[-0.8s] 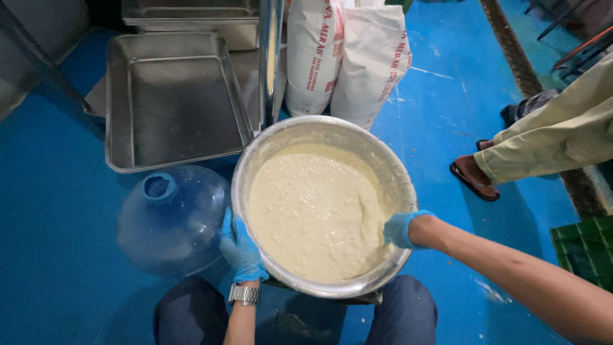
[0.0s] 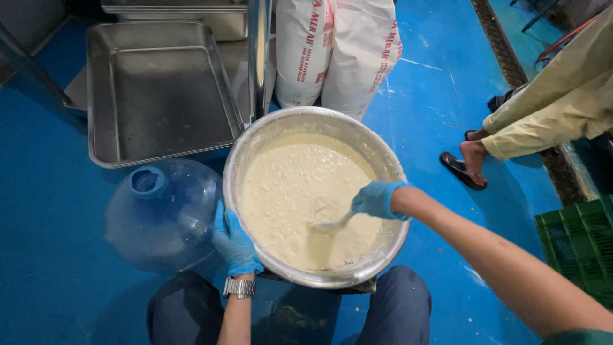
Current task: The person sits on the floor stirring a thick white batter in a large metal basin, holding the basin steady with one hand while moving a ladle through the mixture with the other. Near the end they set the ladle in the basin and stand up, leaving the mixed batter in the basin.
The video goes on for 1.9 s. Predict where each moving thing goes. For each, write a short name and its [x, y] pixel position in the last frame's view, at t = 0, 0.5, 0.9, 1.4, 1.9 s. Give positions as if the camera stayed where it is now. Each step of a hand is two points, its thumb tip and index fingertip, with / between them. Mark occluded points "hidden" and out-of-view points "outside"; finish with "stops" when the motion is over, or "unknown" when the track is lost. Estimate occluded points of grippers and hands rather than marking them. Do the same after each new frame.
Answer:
metal ladle: [330, 226] [370, 225] [320, 255] [261, 212] [286, 257]
right hand: [356, 211]/[355, 212] [398, 222]/[394, 219] [344, 252]/[340, 261] [280, 218]/[277, 225] [301, 269]/[301, 264]

